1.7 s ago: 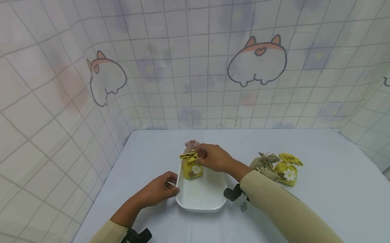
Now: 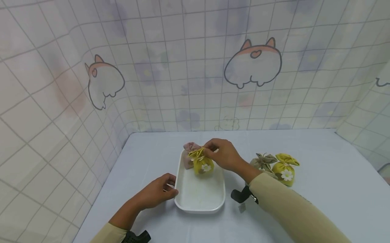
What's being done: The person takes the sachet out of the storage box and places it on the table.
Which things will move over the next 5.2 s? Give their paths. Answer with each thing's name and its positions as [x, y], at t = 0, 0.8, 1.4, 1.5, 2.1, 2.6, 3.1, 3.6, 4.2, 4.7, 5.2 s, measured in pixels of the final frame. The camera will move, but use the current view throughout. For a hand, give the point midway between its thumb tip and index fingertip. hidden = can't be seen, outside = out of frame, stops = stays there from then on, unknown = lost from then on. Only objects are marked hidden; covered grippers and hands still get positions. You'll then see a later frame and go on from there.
yellow sachet with white flower: [202, 163] [209, 159] [217, 156] [218, 155] [226, 151] [235, 149] [245, 150] [263, 154] [278, 158] [283, 167] [285, 182]
right hand: [202, 149] [211, 145] [221, 141] [223, 141] [233, 137] [244, 137] [257, 140] [274, 144] [290, 147] [294, 156] [290, 156]

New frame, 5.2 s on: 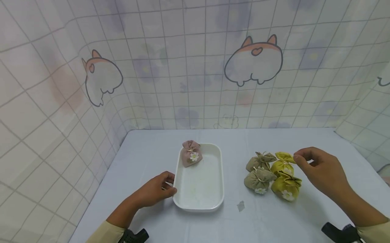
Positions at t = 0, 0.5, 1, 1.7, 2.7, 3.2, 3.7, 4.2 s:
right hand: [290, 155] [262, 148] [239, 145] [228, 141] [211, 143] [207, 144] [204, 143] [201, 144]

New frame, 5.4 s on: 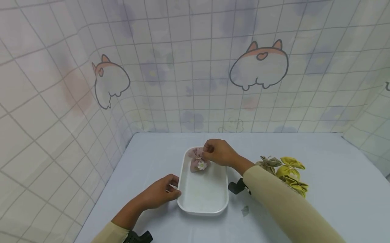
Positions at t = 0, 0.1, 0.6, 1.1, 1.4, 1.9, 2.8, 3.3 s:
pink sachet with white flower: [199, 161] [202, 163] [208, 158] [214, 161] [223, 164] [238, 166] [262, 178] [270, 185]
right hand: [204, 152] [204, 152] [210, 148] [217, 151] [227, 154] [244, 156] [267, 167] [276, 175]

